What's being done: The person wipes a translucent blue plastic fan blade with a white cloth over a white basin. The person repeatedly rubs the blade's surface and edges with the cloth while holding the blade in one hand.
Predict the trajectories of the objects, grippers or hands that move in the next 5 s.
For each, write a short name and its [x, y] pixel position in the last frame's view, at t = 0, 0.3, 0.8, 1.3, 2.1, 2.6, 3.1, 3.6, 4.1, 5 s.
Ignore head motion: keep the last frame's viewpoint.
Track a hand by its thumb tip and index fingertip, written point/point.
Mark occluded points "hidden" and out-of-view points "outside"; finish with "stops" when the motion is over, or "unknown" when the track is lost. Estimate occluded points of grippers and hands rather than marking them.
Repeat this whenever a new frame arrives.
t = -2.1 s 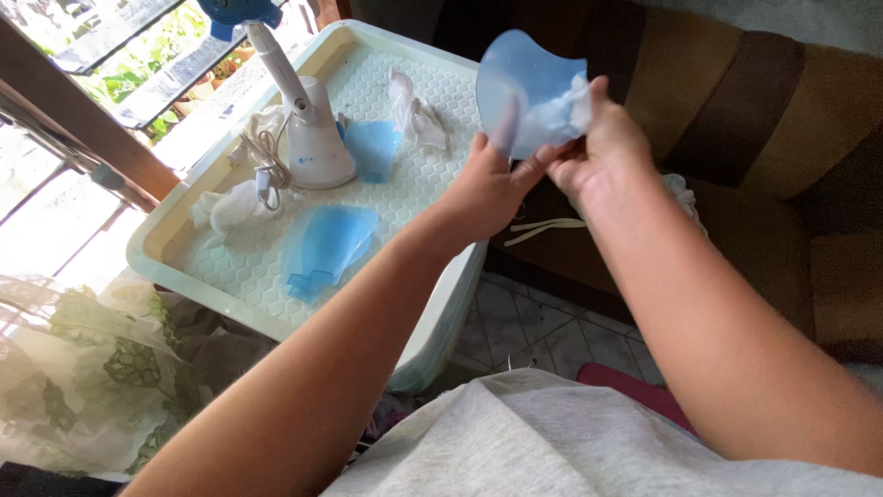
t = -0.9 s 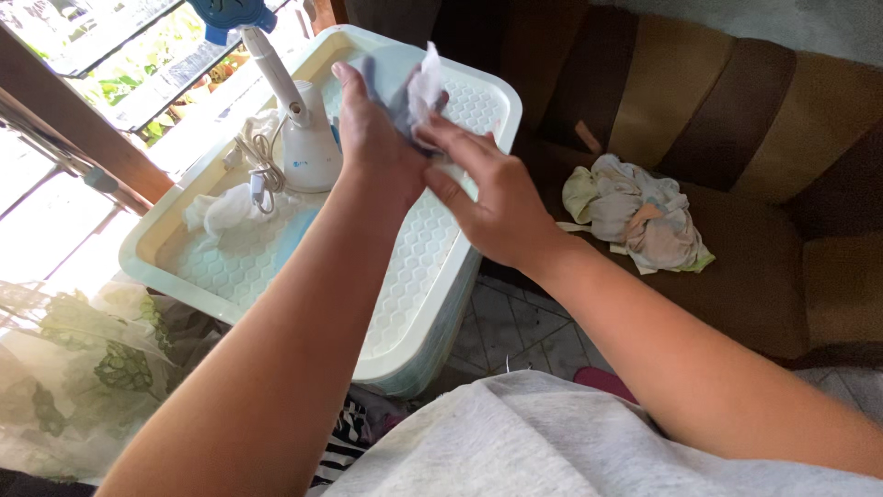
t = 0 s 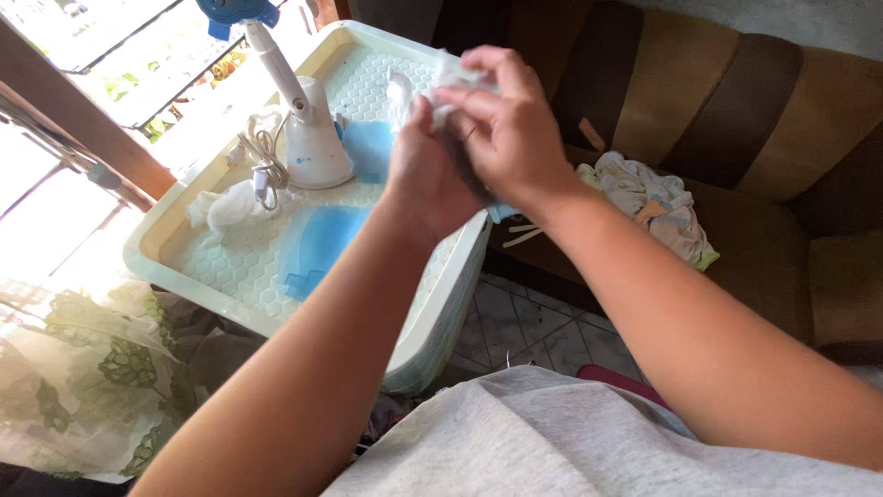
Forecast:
translucent blue fan blade: [462, 145] [423, 102] [443, 117] [465, 97] [413, 72] [402, 36] [383, 53] [413, 70] [419, 74] [430, 82]
white wiping cloth: [453, 83] [426, 115] [446, 99] [524, 89] [510, 87] [443, 38] [420, 67] [395, 50] [404, 59] [384, 33]
left hand: [422, 97]/[491, 88] [361, 91]/[406, 64] [411, 81]/[492, 99] [411, 87]/[423, 113] [399, 34]/[383, 17] [353, 1]/[444, 0] [328, 36]/[401, 30] [360, 54]/[419, 52] [364, 96]/[407, 73] [355, 79]/[392, 62]
right hand: [457, 114]/[441, 87] [450, 162]/[427, 133] [437, 132]/[449, 84] [506, 84]/[501, 70] [517, 33]/[501, 45] [441, 87]/[438, 40] [407, 148]/[413, 76] [394, 159]/[399, 82] [381, 118]/[386, 72] [354, 115]/[376, 55]

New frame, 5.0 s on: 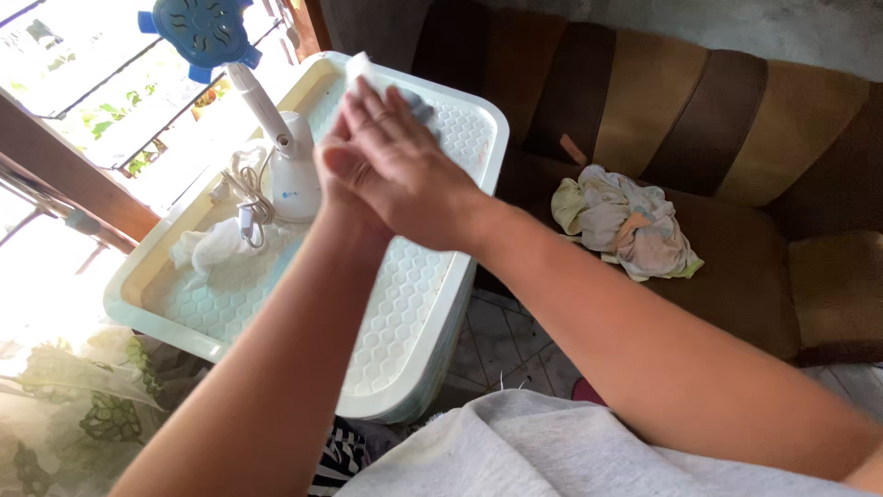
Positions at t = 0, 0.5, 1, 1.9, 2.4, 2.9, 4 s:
translucent blue fan blade: [411, 110] [358, 134] [408, 90] [414, 106] [426, 137] [442, 175] [373, 143]
white wiping cloth: [360, 72] [379, 120] [482, 129] [453, 152] [522, 99] [429, 61] [411, 148]
left hand: [336, 111]/[372, 92] [309, 122]/[350, 91] [351, 70]/[349, 81] [352, 131]/[376, 96] [360, 105]/[396, 92] [385, 85]/[442, 87] [301, 111]/[342, 120]
right hand: [332, 154]/[354, 90] [362, 211]/[369, 131] [452, 92]/[452, 98] [466, 108]/[447, 119] [522, 67]/[512, 62] [413, 108]/[415, 57] [409, 185]/[399, 158]

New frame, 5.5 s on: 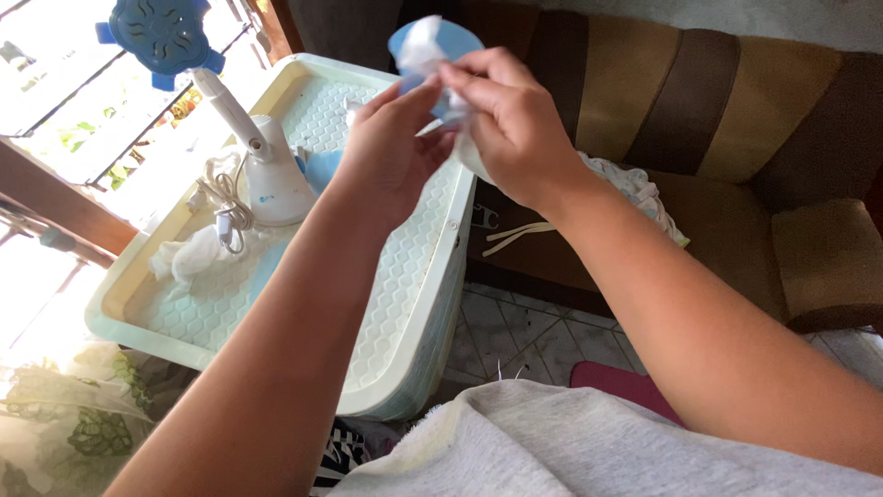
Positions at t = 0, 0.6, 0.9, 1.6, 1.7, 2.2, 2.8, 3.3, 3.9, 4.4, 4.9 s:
translucent blue fan blade: [435, 66] [470, 84] [474, 81] [486, 129] [485, 128] [491, 163] [456, 104] [480, 161] [500, 167] [500, 163] [464, 126]
white wiping cloth: [430, 66] [474, 30] [460, 30] [495, 103] [513, 100] [470, 113] [519, 113] [503, 103] [506, 88] [504, 82] [487, 102]
left hand: [434, 81]/[444, 78] [436, 100]/[461, 105] [448, 101]/[466, 104] [443, 105]/[443, 101] [435, 89]/[428, 86] [452, 110]/[443, 112] [403, 44]/[383, 36] [461, 71]/[459, 75] [463, 78]/[472, 62] [417, 44]/[478, 64] [424, 20]/[435, 44]
right hand: [470, 102]/[438, 71] [472, 54]/[467, 37] [475, 70]/[458, 44] [493, 85]/[487, 86] [506, 80]/[507, 91] [453, 98]/[462, 113] [513, 75]/[498, 108] [485, 65]/[493, 104] [489, 40]/[511, 96] [485, 41]/[500, 95] [480, 70]/[464, 102]

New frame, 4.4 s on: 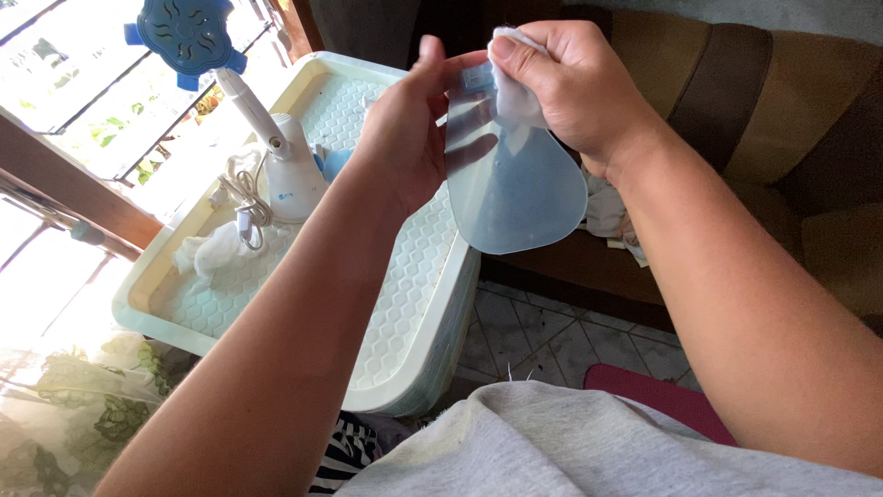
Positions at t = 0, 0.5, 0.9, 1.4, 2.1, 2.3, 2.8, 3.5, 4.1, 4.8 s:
translucent blue fan blade: [510, 168] [475, 131] [448, 128] [499, 169] [387, 182] [367, 165] [268, 224] [282, 271] stops
white wiping cloth: [516, 83] [499, 103] [506, 142] [511, 74] [417, 158] [432, 177] [425, 220] [445, 172] [441, 139] [463, 69]
translucent blue fan blade: [335, 164] [335, 164] [335, 164] [335, 164] [335, 164] [335, 164] [335, 164] [340, 172] [345, 109] [425, 55]
left hand: [429, 45]/[490, 64] [436, 20]/[447, 43] [359, 87]/[372, 96] [474, 126]/[513, 140] [364, 148]/[384, 169] [382, 178]/[352, 167] [263, 194]/[274, 186] [365, 217]/[359, 198] [388, 166]/[356, 159] [434, 107]/[428, 116]
right hand: [497, 41]/[512, 96] [492, 70]/[475, 103] [501, 109]/[493, 128] [496, 72]/[494, 98] [433, 186]/[412, 166] [411, 168]/[416, 144] [396, 222]/[404, 220] [449, 130]/[432, 151] [451, 116]/[444, 109] [460, 52]/[461, 49]

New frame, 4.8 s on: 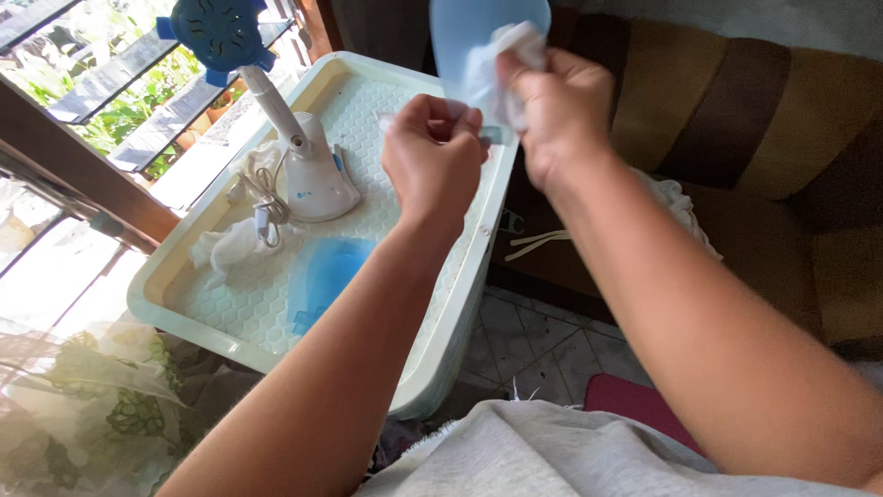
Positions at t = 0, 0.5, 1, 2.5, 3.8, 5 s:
white wiping cloth: [504, 72] [535, 35] [548, 63] [551, 98] [540, 130] [617, 112]
translucent blue fan blade: [483, 58] [500, 47] [519, 51] [503, 88] [545, 129] [558, 103]
left hand: [474, 109]/[467, 118] [485, 98]/[474, 108] [484, 115]/[481, 111] [484, 77]/[481, 114] [520, 60]/[518, 113] [515, 57]/[501, 77]
right hand: [502, 56]/[503, 52] [546, 9]/[544, 4] [554, 37]/[554, 35] [544, 83]/[543, 51] [535, 124]/[561, 48] [617, 69]/[656, 87]

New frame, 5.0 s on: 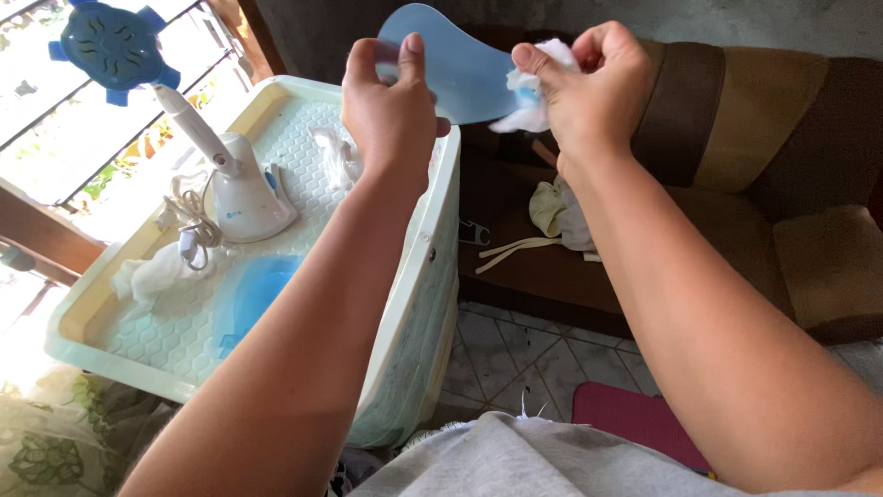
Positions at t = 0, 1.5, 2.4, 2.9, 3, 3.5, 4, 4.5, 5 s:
white wiping cloth: [531, 90] [445, 92] [427, 146] [450, 219] [463, 181] [469, 100] [424, 83] [396, 89] [484, 100]
translucent blue fan blade: [448, 69] [382, 97] [378, 97] [357, 152] [358, 153] [407, 138] [415, 121] [399, 115] [456, 154]
left hand: [414, 36]/[407, 60] [335, 68]/[354, 84] [364, 129]/[372, 155] [344, 151]/[356, 139] [351, 153]/[360, 140] [339, 123]/[407, 126] [286, 88]/[402, 108] [298, 59]/[369, 106] [441, 165]/[456, 150]
right hand: [524, 43]/[566, 60] [440, 168]/[424, 83] [405, 143]/[409, 146] [426, 172]/[432, 201] [452, 136]/[447, 149] [414, 135]/[428, 78] [399, 138]/[367, 106] [381, 146]/[350, 108] [488, 51]/[448, 71]

